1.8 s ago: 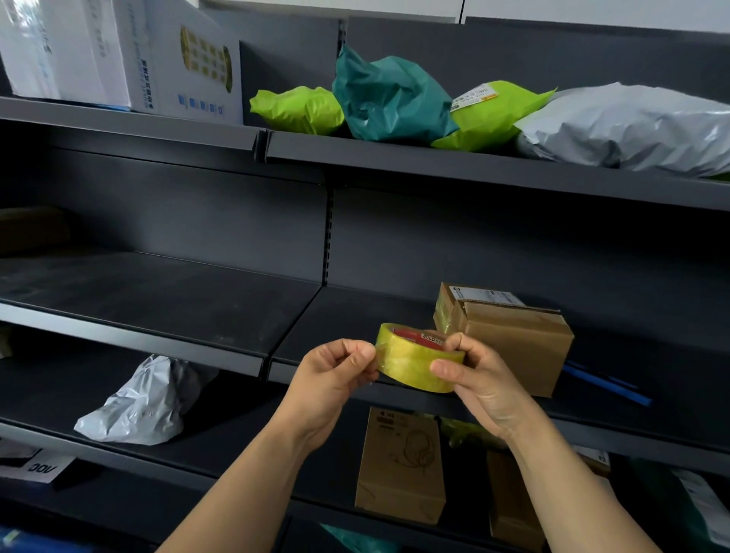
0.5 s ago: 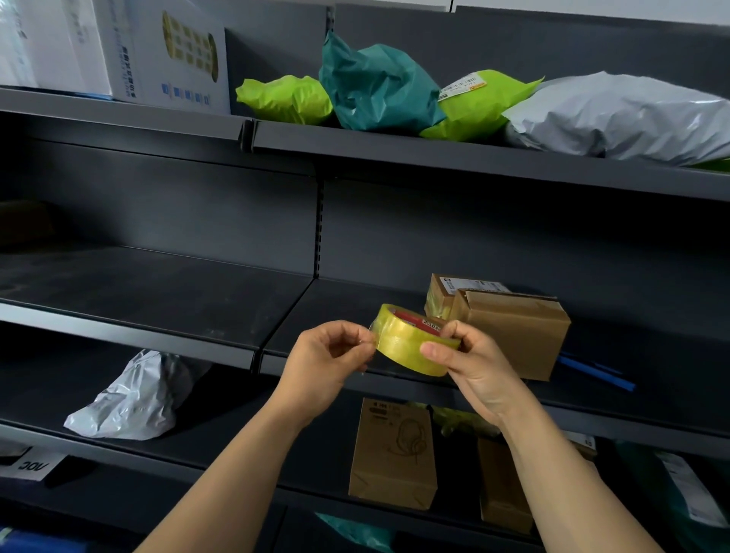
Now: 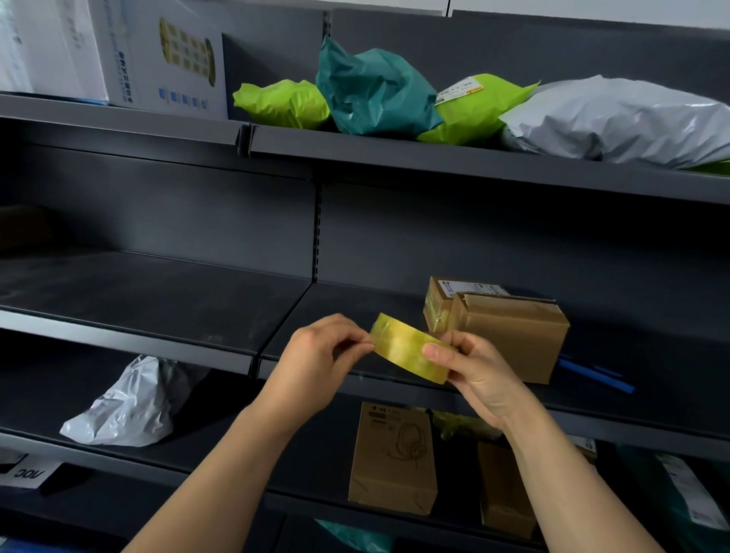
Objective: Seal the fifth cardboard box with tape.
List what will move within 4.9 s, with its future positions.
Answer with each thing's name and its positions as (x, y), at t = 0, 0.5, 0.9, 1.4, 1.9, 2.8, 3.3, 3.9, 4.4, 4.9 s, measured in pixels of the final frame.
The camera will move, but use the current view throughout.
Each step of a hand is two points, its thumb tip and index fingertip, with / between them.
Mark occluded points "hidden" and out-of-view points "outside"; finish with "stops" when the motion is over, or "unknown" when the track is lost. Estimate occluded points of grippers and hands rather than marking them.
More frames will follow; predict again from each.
yellowish packing tape roll: (411, 348) (420, 338) (409, 338) (395, 352) (417, 339) (559, 272) (538, 282) stops
left hand: (368, 345)/(371, 343) (325, 305)/(330, 299) (372, 327)/(373, 332) (348, 322)/(351, 328) (369, 323)/(362, 309) (455, 277)/(452, 275) (451, 306)/(453, 307) (453, 307)/(456, 312) (449, 309)/(459, 311) (456, 318)/(457, 295)
right hand: (425, 353)/(432, 352) (437, 359)/(447, 349) (408, 356)/(426, 349) (409, 331)/(406, 346) (433, 360)/(425, 319) (553, 277)/(550, 240) (529, 261)/(524, 247) stops

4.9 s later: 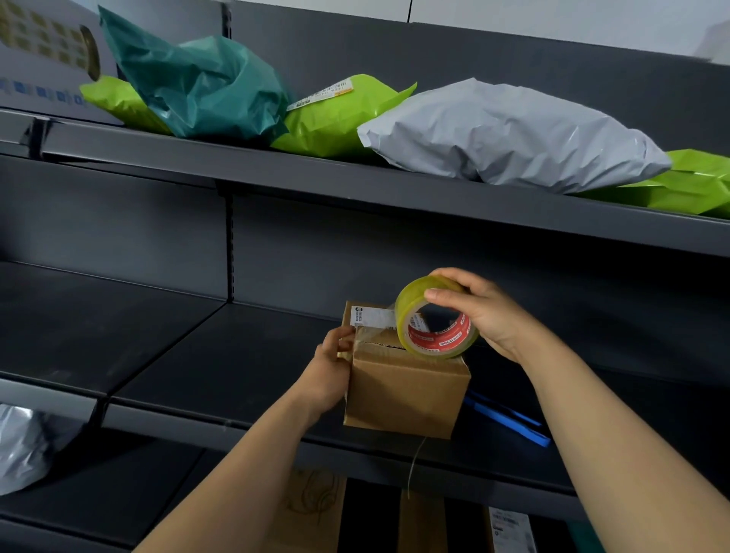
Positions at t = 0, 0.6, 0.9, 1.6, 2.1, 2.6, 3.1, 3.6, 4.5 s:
yellowish packing tape roll: (436, 317) (460, 319) (490, 328) (519, 362) (510, 383) (508, 388) (505, 390) (510, 388) (415, 330)
plain brown cardboard box: (405, 387) (414, 386) (420, 386) (430, 389) (434, 388) (436, 390) (437, 389) (434, 385) (288, 389)
left hand: (349, 355)/(357, 327) (389, 373)/(373, 313) (394, 375)/(378, 319) (393, 380)/(376, 326) (393, 386)/(373, 340) (414, 364)/(396, 327) (447, 381)/(443, 336) (460, 403)/(461, 325) (310, 378)/(305, 293)
right hand: (423, 292)/(423, 272) (453, 297)/(458, 282) (483, 305)/(485, 289) (496, 344)/(495, 325) (494, 363)/(487, 346) (480, 365)/(477, 346) (478, 366)/(474, 348) (488, 363)/(482, 340) (421, 313)/(419, 286)

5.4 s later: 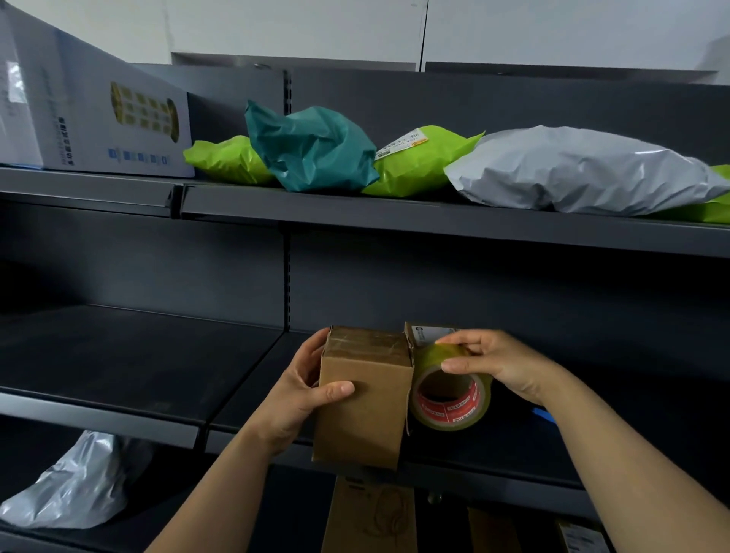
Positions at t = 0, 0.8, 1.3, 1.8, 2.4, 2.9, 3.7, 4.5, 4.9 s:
yellowish packing tape roll: (449, 388) (455, 395) (475, 401) (448, 332) (440, 340) (423, 335) (448, 363) (446, 399) (445, 399)
plain brown cardboard box: (364, 397) (362, 401) (381, 402) (385, 386) (361, 386) (354, 389) (350, 397) stops
left hand: (358, 393)/(339, 331) (375, 338)/(375, 319) (413, 399)/(432, 328) (397, 376)/(376, 314) (351, 376)/(340, 325) (362, 373)/(347, 310) (329, 399)/(320, 340) (331, 402)/(320, 344) (325, 349)/(319, 342)
right hand: (442, 369)/(432, 346) (424, 371)/(420, 347) (440, 378)/(435, 354) (464, 322)/(453, 302) (440, 321)/(434, 302) (415, 312)/(412, 294) (432, 347)/(429, 325) (430, 386)/(425, 364) (427, 386)/(423, 364)

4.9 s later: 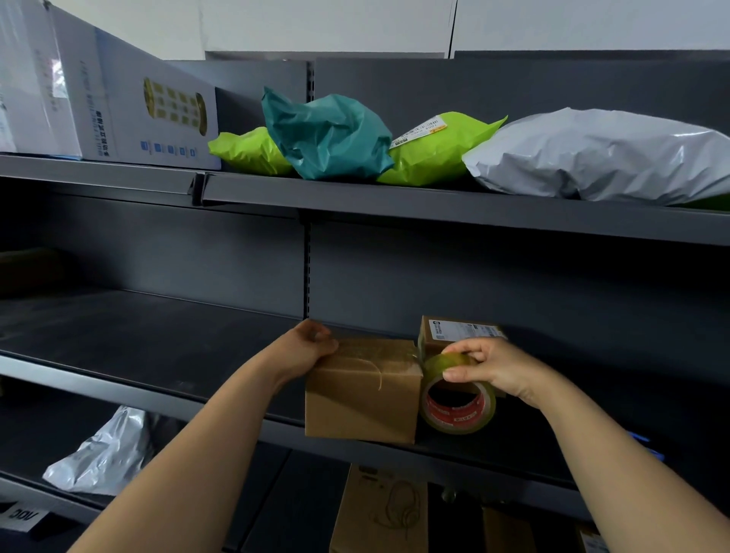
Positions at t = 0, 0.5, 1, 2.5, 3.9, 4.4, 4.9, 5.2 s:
yellowish packing tape roll: (457, 393) (461, 394) (457, 411) (457, 411) (465, 394) (501, 338) (485, 334) (502, 342)
plain brown cardboard box: (363, 389) (365, 387) (365, 389) (365, 386) (373, 392) (402, 365) (383, 377) (361, 373)
left hand: (339, 338)/(334, 331) (353, 348)/(348, 326) (348, 345)/(343, 324) (339, 332)/(350, 325) (419, 389)/(414, 347) (449, 371)/(423, 294) (402, 362)/(385, 306) (364, 355)/(360, 310)
right hand: (441, 380)/(437, 357) (439, 376)/(435, 332) (378, 371)/(377, 369) (426, 358)/(409, 334) (455, 381)/(453, 357) (509, 332)/(503, 312) (488, 312)/(484, 300) (485, 324)/(481, 309)

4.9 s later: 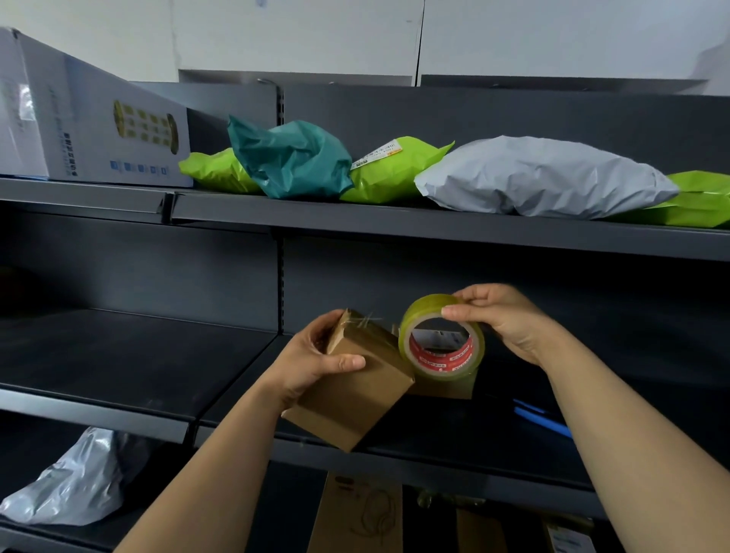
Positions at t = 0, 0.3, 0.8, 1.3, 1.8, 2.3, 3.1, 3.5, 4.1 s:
yellowish packing tape roll: (441, 337) (458, 345) (426, 381) (422, 395) (413, 411) (407, 411) (407, 411) (407, 411) (403, 414)
plain brown cardboard box: (349, 382) (329, 380) (318, 383) (338, 379) (348, 379) (358, 372) (379, 361) (385, 359) (381, 345)
blue utility knife: (542, 418) (542, 418) (542, 418) (542, 418) (542, 418) (542, 418) (583, 421) (621, 429) (522, 357)
left hand: (364, 366)/(352, 315) (329, 362)/(329, 320) (306, 363)/(310, 329) (320, 310)/(336, 309) (365, 328)/(363, 317) (373, 339)/(364, 317) (385, 346)/(368, 323) (383, 348)/(375, 324) (397, 348)/(383, 375)
right hand: (443, 318)/(442, 307) (441, 328)/(440, 315) (407, 359)/(409, 351) (416, 377)/(419, 365) (413, 398)/(421, 385) (435, 371)/(434, 359) (531, 424)/(521, 397) (532, 401)/(514, 379) (471, 361)/(451, 327)

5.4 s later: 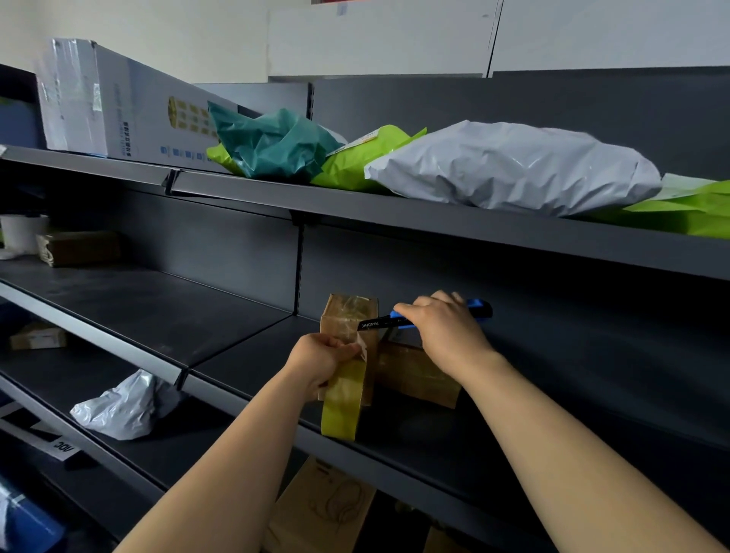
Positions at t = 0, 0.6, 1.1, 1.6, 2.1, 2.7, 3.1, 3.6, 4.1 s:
yellowish packing tape roll: (343, 399) (333, 396) (332, 395) (334, 396) (293, 373) (273, 361) (262, 354) stops
blue utility knife: (420, 316) (433, 343) (436, 419) (425, 414) stops
left hand: (362, 345)/(343, 351) (353, 345)/(348, 349) (353, 342)/(339, 341) (350, 336)/(336, 348) (301, 324)/(291, 333) (287, 328)/(287, 321) (304, 314)/(303, 324) (334, 313)/(338, 296) (346, 303)/(352, 285)
right hand: (424, 313)/(393, 293) (438, 347)/(416, 319) (427, 428)/(424, 382) (355, 323)/(351, 302) (353, 328)/(356, 307) (341, 316)/(356, 312) (355, 320)/(353, 307) (373, 327)/(364, 294) (369, 303)/(354, 290)

